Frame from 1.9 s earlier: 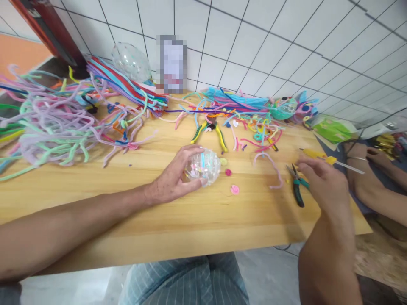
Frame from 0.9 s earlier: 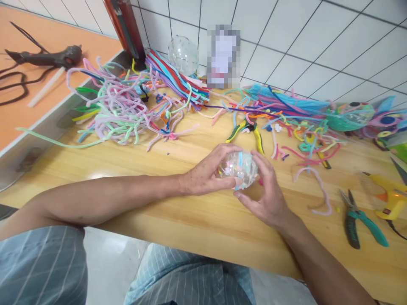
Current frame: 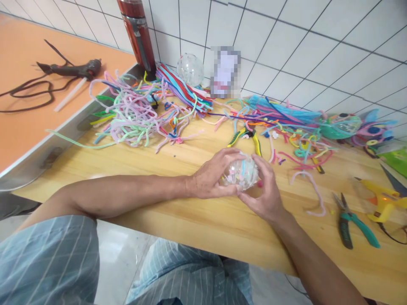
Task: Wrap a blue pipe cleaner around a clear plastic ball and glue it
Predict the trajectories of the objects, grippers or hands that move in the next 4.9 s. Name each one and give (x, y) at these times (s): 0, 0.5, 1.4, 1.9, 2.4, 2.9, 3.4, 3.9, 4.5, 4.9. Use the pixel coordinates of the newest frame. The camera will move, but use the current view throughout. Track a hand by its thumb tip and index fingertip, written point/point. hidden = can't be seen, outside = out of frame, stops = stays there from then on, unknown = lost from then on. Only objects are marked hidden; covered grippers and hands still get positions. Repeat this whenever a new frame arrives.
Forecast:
clear plastic ball with blue pipe cleaner band: (240, 173) (242, 177) (240, 183) (237, 178) (238, 180) (239, 180) (239, 166) (236, 159) (238, 164) (239, 167)
left hand: (237, 191)/(247, 158) (237, 199)/(243, 153) (237, 204)/(247, 166) (234, 195)/(243, 161) (233, 197)/(246, 165) (233, 197)/(246, 163) (232, 149)/(242, 154) (224, 144)/(241, 153) (227, 149)/(244, 156) (233, 151)/(246, 156)
right hand: (235, 188)/(254, 159) (237, 190)/(260, 161) (236, 197)/(239, 179) (288, 175)/(290, 178) (284, 170)/(281, 168) (298, 161)/(315, 153) (273, 166)/(274, 160) (261, 175)/(270, 160) (248, 178)/(256, 165) (233, 193)/(261, 157)

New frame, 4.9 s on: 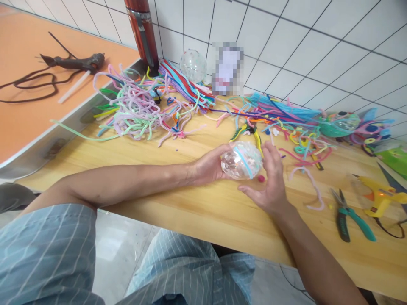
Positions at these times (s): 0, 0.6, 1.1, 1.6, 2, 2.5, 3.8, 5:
left hand: (235, 145)/(248, 150) (236, 147)/(245, 153) (241, 148)/(246, 157) (236, 146)/(248, 152) (235, 145)/(248, 154) (242, 156)/(237, 141) (240, 180)/(244, 148) (240, 160)/(243, 148)
right hand: (235, 186)/(263, 150) (233, 179)/(255, 152) (233, 180)/(253, 153) (231, 183)/(263, 150) (234, 179)/(261, 152) (252, 185)/(269, 150) (237, 186)/(255, 152) (239, 182)/(261, 155)

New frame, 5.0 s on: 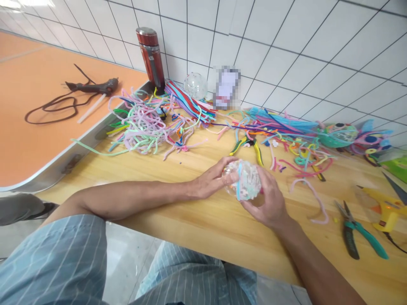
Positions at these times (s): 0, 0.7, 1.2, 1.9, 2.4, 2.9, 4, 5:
left hand: (239, 175)/(242, 162) (235, 169)/(240, 161) (240, 171)/(244, 164) (241, 187)/(245, 163) (239, 205)/(251, 170) (239, 206)/(251, 173) (240, 203)/(251, 172) (239, 198)/(251, 171)
right hand: (240, 194)/(259, 169) (242, 192)/(255, 175) (237, 199)/(254, 177) (239, 197)/(256, 172) (233, 204)/(260, 170) (235, 200)/(252, 170) (234, 199)/(250, 170) (234, 205)/(257, 169)

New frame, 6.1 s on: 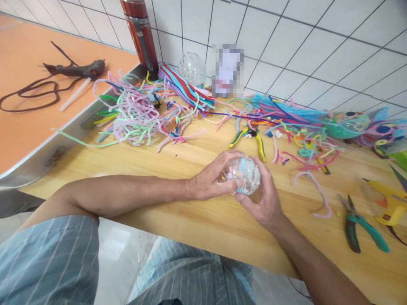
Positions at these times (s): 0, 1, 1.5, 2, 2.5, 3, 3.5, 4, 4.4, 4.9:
clear plastic ball with blue pipe cleaner band: (242, 176) (243, 181) (243, 183) (244, 183) (244, 183) (243, 184) (243, 184) (244, 184) (245, 181) (273, 171)
left hand: (242, 186)/(248, 158) (240, 190)/(249, 162) (242, 193)/(249, 165) (242, 194)/(249, 166) (242, 195)/(250, 166) (242, 197)/(249, 168) (242, 197)/(250, 167) (244, 196)/(250, 167) (242, 184)/(248, 161) (245, 191)/(249, 163)
right hand: (236, 190)/(254, 158) (235, 196)/(246, 184) (235, 197)/(240, 184) (235, 197)/(241, 186) (235, 197)/(241, 188) (234, 198)/(243, 187) (235, 198)/(243, 188) (232, 202)/(240, 188) (238, 198)/(255, 176) (303, 166)/(270, 158)

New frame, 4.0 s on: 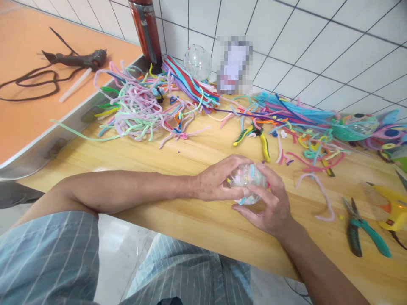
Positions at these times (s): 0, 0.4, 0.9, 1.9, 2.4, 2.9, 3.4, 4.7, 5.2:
clear plastic ball with blue pipe cleaner band: (248, 184) (250, 181) (279, 172) (285, 179) (277, 177) (271, 178) (271, 181) (268, 179) (276, 179)
left hand: (248, 197)/(256, 167) (247, 184)/(253, 161) (249, 192)/(254, 162) (281, 206)/(296, 153) (276, 204)/(291, 155) (272, 201)/(285, 160) (269, 204)/(287, 168) (269, 202)/(282, 165) (264, 203)/(299, 162)
right hand: (235, 201)/(245, 188) (241, 198)/(261, 176) (311, 167)/(276, 158) (318, 172)/(284, 158) (307, 185)/(290, 166) (290, 191)/(285, 167) (300, 184)/(289, 170) (294, 180)/(283, 169) unknown

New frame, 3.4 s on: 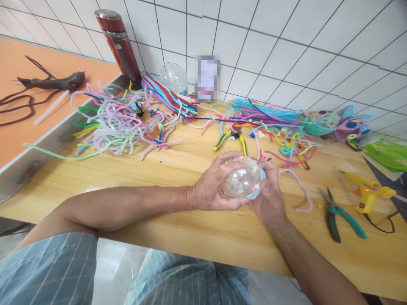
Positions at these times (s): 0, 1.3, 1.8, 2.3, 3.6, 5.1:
clear plastic ball with blue pipe cleaner band: (242, 180) (241, 179) (248, 178) (256, 177) (241, 178) (240, 180)
left hand: (244, 203)/(250, 166) (245, 200)/(248, 164) (241, 202)/(258, 160) (245, 202)/(255, 164) (244, 198)/(253, 165) (241, 202)/(251, 171)

